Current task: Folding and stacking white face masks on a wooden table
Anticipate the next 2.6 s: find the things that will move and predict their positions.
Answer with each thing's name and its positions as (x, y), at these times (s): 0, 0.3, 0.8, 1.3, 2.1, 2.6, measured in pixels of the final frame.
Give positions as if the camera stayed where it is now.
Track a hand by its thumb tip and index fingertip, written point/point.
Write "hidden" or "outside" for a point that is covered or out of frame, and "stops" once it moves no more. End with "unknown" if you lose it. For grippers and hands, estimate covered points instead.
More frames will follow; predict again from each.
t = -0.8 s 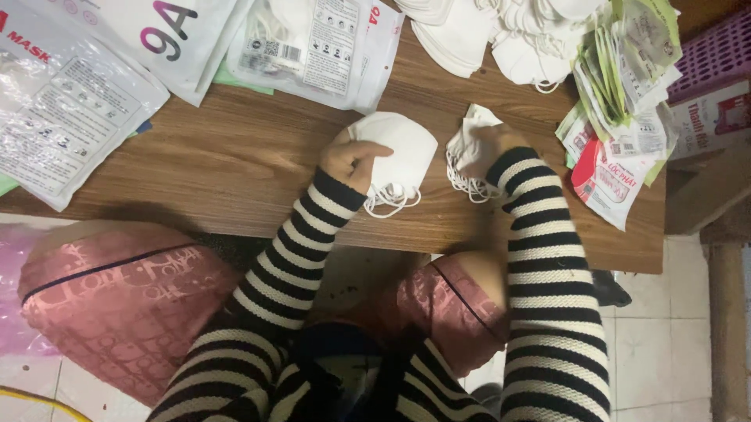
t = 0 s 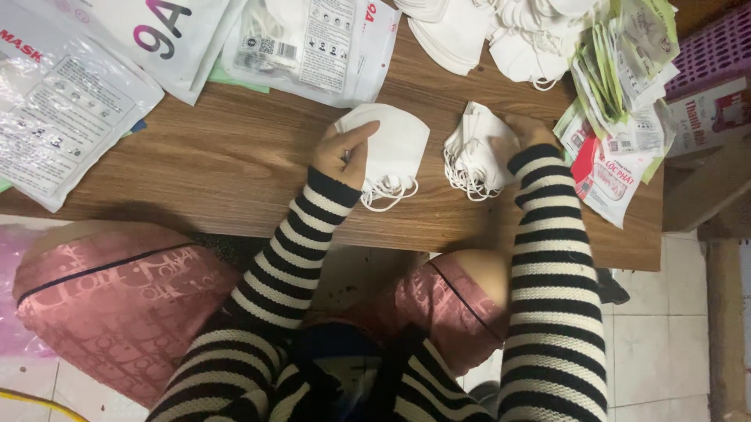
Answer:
stack of folded white face masks: (388, 149) (389, 148) (390, 149) (388, 154) (396, 164) (398, 168)
white face mask: (482, 143) (482, 143) (484, 143) (448, 151) (407, 167) (406, 172)
left hand: (360, 140)/(376, 124) (361, 141)/(375, 123) (363, 142)/(378, 126) (379, 140)/(381, 131) (387, 145)/(377, 170) (382, 149)/(375, 165)
right hand: (495, 142)/(496, 120) (489, 145)/(505, 134) (499, 149)/(505, 129) (456, 122)/(463, 114) (476, 145)/(495, 124) (465, 158)/(491, 127)

